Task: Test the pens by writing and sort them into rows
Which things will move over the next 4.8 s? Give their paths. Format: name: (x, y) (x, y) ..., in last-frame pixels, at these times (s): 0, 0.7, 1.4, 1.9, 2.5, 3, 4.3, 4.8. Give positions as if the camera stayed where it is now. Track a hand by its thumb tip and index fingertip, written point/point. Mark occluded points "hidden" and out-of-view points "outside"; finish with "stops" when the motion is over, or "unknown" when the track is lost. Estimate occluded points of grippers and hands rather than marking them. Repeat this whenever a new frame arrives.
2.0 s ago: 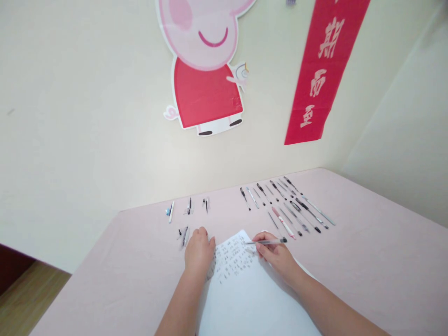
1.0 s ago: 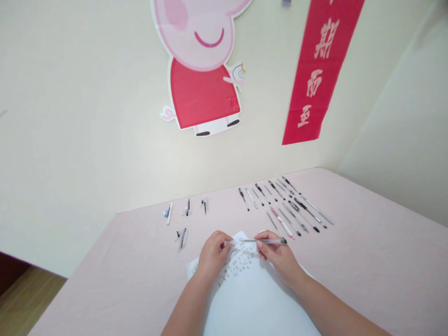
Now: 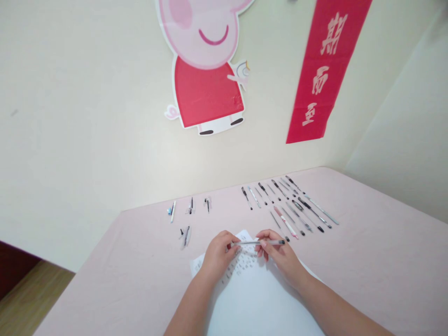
gray pen with black end: (259, 243) (257, 242) (256, 243) (255, 243) (250, 243) (256, 236) (273, 226) (272, 227)
left hand: (237, 246)/(241, 244) (235, 244)/(240, 242) (235, 244)/(241, 244) (233, 242)/(238, 241) (225, 239)/(231, 236) (226, 237)/(227, 223) (201, 269)/(211, 263) (196, 272)/(205, 266)
right hand: (261, 240)/(256, 240) (264, 237)/(255, 242) (263, 238)/(253, 242) (258, 241)/(250, 243) (259, 248)/(255, 250) (265, 243)/(259, 243) (279, 235)/(276, 240) (276, 235)/(273, 236)

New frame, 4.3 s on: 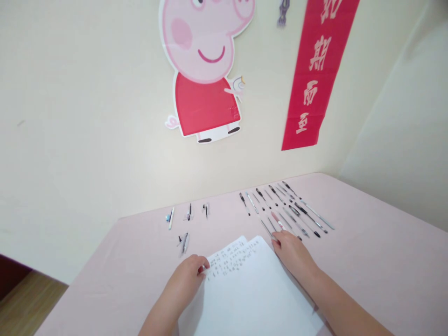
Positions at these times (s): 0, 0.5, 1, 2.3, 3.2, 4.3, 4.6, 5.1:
white paper with handwriting: (244, 294) (242, 294) (241, 296) (235, 302) (228, 306) (226, 298) stops
clear pen barrel: (209, 210) (209, 210) (209, 210) (209, 210) (209, 210) hidden hidden (214, 221)
left hand: (199, 277)/(209, 270) (194, 280)/(203, 274) (192, 284)/(199, 277) (202, 277)/(203, 265) (188, 284)/(196, 268) (217, 212)/(215, 204) (213, 211)/(213, 208) (220, 226)/(224, 222)
right hand: (276, 240)/(273, 245) (274, 241)/(270, 241) (265, 251)/(260, 254) (256, 273)/(248, 272) (251, 280)/(242, 281) (251, 276)/(243, 280) (250, 274)/(243, 278) (249, 272)/(242, 278)

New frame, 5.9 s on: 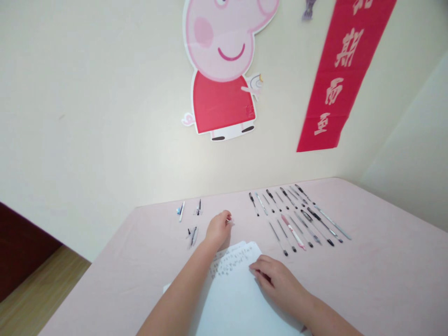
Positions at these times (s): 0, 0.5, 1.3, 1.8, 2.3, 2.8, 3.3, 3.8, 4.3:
clear pen barrel: (229, 222) (222, 247) (219, 249) (220, 246) (218, 242) (215, 240) (215, 238) (217, 240) (222, 240)
left hand: (230, 224)/(232, 218) (223, 237)/(220, 232) (213, 239)/(210, 236) (215, 240)/(212, 238) (213, 239)/(210, 238) (211, 240)/(209, 237) (210, 241)/(209, 234) (213, 242)/(211, 239) (223, 247)/(221, 238)
right hand: (257, 272)/(249, 276) (266, 276)/(259, 279) (241, 232)/(231, 232) (223, 217)/(221, 216) (221, 217)/(220, 218) (227, 224)/(226, 226) (222, 229)/(224, 234) stops

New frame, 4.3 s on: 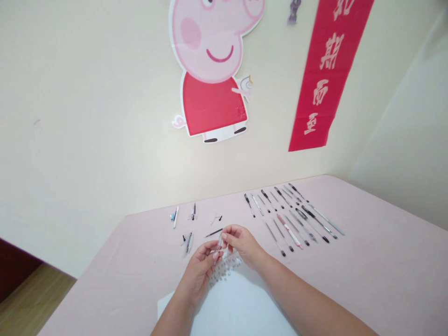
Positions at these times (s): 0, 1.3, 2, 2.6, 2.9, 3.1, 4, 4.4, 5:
clear pen barrel: (218, 246) (207, 240) (208, 241) (208, 242) (208, 241) (207, 241) (210, 243) (210, 242) (200, 239)
small black pen end plug: (221, 217) (221, 217) (220, 218) (223, 218) (228, 218) (222, 228) (213, 236) (213, 237) hidden
left hand: (220, 253)/(218, 243) (213, 244)/(211, 241) (214, 245)/(213, 240) (215, 246)/(213, 241) (214, 246)/(213, 241) (214, 246)/(213, 241) (215, 249)/(215, 243) (215, 248)/(216, 243) (207, 243)/(204, 239)
right hand: (220, 234)/(222, 237) (225, 231)/(225, 233) (222, 219)/(217, 220) (224, 218)/(222, 221) (225, 219)/(222, 220) (222, 224)/(219, 224) (215, 235)/(211, 236) (215, 236)/(210, 237) (225, 235)/(217, 230)

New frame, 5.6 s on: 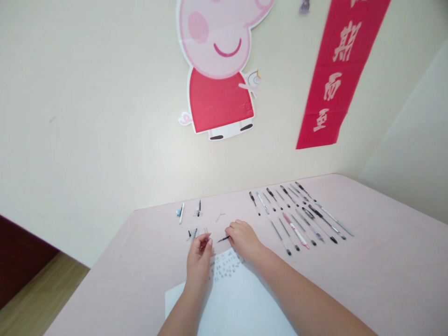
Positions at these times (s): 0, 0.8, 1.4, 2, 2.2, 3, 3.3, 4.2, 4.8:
clear pen barrel: (206, 235) (211, 237) (214, 239) stops
black ink refill: (225, 239) (228, 217) (231, 212) (220, 227) (218, 232) (211, 228) (208, 226) (215, 228) (218, 227)
small pen tip cone: (223, 214) (223, 214) (223, 214) (223, 214) (223, 214) (223, 214) (223, 213) (229, 224) (231, 222)
left hand: (212, 240)/(210, 236) (214, 242)/(212, 237) (216, 243)/(215, 239) stops
right hand: (231, 236)/(228, 237) (229, 225)/(228, 224) (227, 215)/(230, 217) (221, 229)/(219, 230) (220, 231)/(217, 234) (228, 220)/(222, 220) (226, 220)/(222, 220) (233, 226)/(230, 226) (229, 225)/(229, 222)

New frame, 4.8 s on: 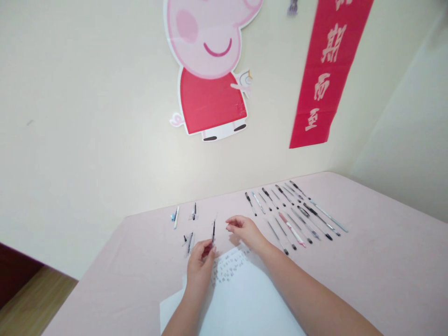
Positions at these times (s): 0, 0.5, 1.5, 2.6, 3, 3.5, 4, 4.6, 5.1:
clear pen cap: (216, 218) (216, 218) (216, 218) (216, 218) (218, 219) (221, 221) (236, 218) (234, 213) (233, 214)
small pen tip cone: (227, 225) (223, 219) (220, 224) (211, 221) (211, 222) (212, 220) (217, 222) (222, 225) (223, 226)
right hand: (226, 227)/(225, 224) (225, 218)/(228, 216) (223, 222)/(223, 221) (228, 223)/(223, 223) (215, 222)/(212, 222) (224, 220)/(221, 219) (233, 217)/(236, 217) (231, 217)/(233, 215) (229, 218)/(231, 217)

